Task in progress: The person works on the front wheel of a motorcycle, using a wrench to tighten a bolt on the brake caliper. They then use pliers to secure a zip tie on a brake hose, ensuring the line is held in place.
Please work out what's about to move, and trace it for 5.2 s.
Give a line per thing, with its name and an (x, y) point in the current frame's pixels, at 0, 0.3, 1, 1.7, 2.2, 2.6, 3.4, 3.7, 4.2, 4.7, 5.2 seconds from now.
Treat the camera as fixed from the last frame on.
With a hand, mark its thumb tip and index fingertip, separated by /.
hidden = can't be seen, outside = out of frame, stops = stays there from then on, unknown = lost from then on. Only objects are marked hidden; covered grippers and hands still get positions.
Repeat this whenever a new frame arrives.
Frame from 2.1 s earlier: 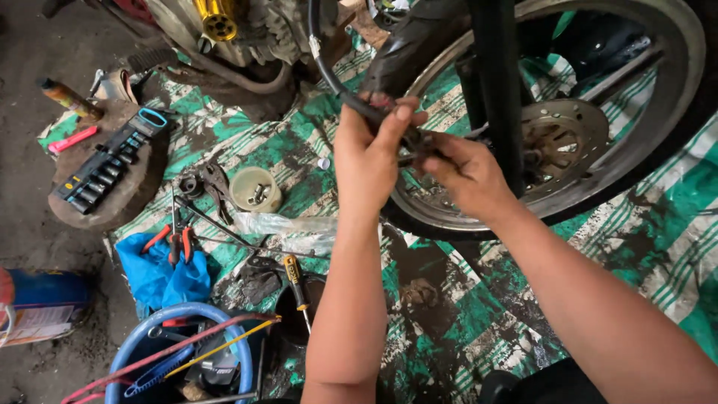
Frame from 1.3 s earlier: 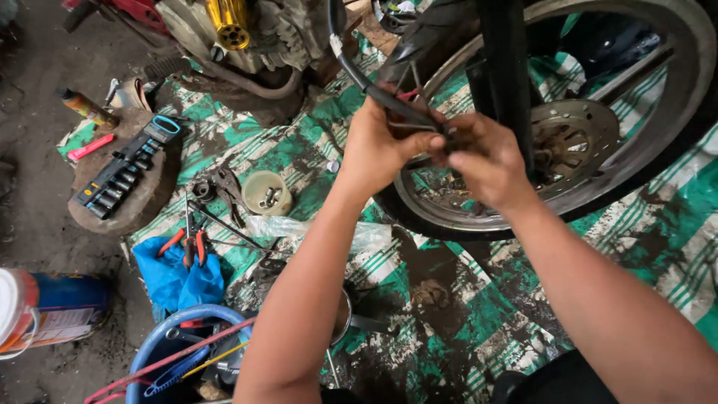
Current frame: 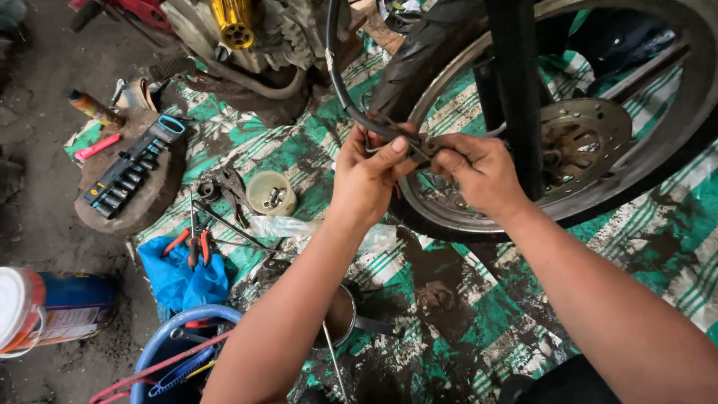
black rubber brake hose: (372, 126) (370, 135) (364, 139) (366, 133) (372, 138) (362, 127) (368, 143) (370, 132) (361, 135) (378, 86) (389, 46)
metal hose bracket with wire loop: (417, 146) (412, 156) (407, 156) (418, 159) (407, 159) (406, 152) (411, 161) (409, 148) (402, 159) (441, 131) (451, 113)
left hand: (406, 137)/(391, 126) (317, 107)/(369, 116) (335, 112)/(375, 132) (314, 136)/(386, 133) (301, 129)/(368, 74) (374, 152)/(373, 100) (347, 111)/(374, 129) (342, 92)/(376, 109) (335, 101)/(332, 77) (411, 89)/(374, 78) (428, 36)/(389, 40)
right hand: (436, 153)/(433, 150) (434, 164)/(434, 153) (434, 169)/(433, 158) (433, 167)/(437, 164) (432, 167)/(433, 153) (435, 161)/(434, 151) (433, 160)/(430, 159) (432, 153)/(427, 153) (418, 171)/(417, 150) (450, 160)/(440, 152) (471, 134)/(461, 145)

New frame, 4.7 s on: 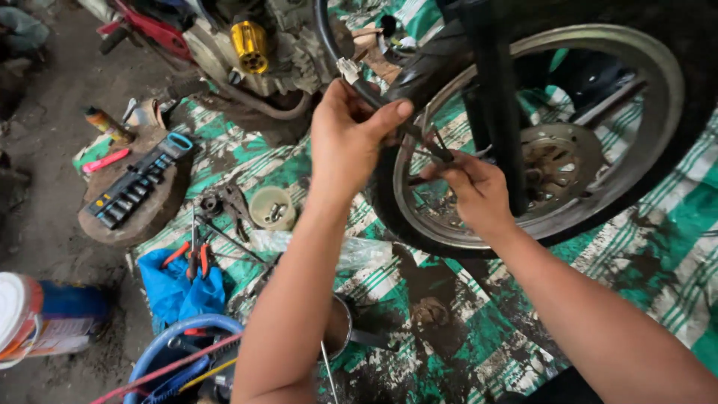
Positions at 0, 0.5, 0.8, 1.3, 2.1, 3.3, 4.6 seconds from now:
black rubber brake hose: (379, 104) (389, 72) (377, 78) (412, 45) (414, 46) (411, 66) (401, 75)
metal hose bracket with wire loop: (433, 144) (442, 128) (434, 127) (459, 91) (461, 84) stops
left hand: (408, 106)/(376, 97) (421, 64)/(390, 66) (393, 79)/(383, 66) (434, 46)/(415, 40) (445, 48)/(430, 44) (458, 66)/(437, 43) (466, 80)/(466, 61)
right hand: (441, 170)/(433, 164) (460, 149)/(452, 160) (449, 141)/(432, 157) (469, 105)/(451, 120) (473, 103)/(453, 121) (494, 111)/(498, 94) (472, 142)/(457, 127)

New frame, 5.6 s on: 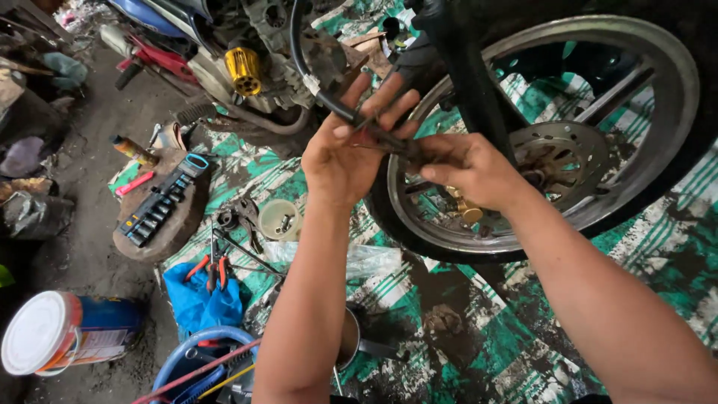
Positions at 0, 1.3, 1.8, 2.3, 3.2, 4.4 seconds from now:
metal hose bracket with wire loop: (402, 147) (390, 149) (390, 145) (387, 154) (405, 143) (412, 145)
left hand: (351, 131)/(370, 78) (311, 98)/(350, 74) (309, 97)/(352, 94) (365, 116)/(343, 98) (381, 125)/(362, 108) (396, 108)/(375, 95)
right hand: (422, 171)/(409, 159) (411, 162)/(403, 170) (420, 162)/(408, 153) (416, 174)/(407, 157) (423, 159)/(419, 166) (408, 173)/(417, 134)

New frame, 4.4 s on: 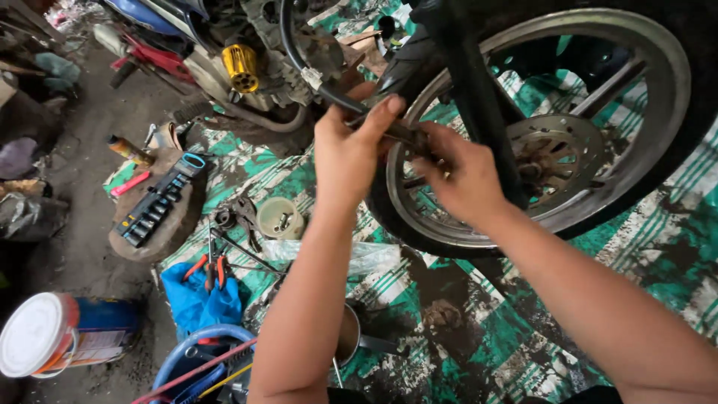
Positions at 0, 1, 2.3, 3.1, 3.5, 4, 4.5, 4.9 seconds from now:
black rubber brake hose: (350, 104) (348, 109) (345, 116) (341, 102) (341, 95) (342, 94) (348, 91) (349, 90)
metal hose bracket with wire loop: (411, 138) (411, 138) (400, 138) (401, 133) (398, 127) (402, 127) (409, 126) (413, 125)
left hand: (395, 101)/(373, 88) (391, 97)/(390, 77) (410, 133)/(384, 73) (396, 119)/(379, 111) (394, 109)/(379, 99) (395, 107)/(379, 96) (397, 101)/(381, 90) (400, 101)/(382, 88)
right hand: (407, 167)/(416, 128) (433, 148)/(423, 145) (420, 158)/(420, 154) (435, 97)/(461, 100) (449, 106)/(441, 91) (436, 109)/(448, 88) (433, 110)/(454, 94) (434, 112)/(455, 91)

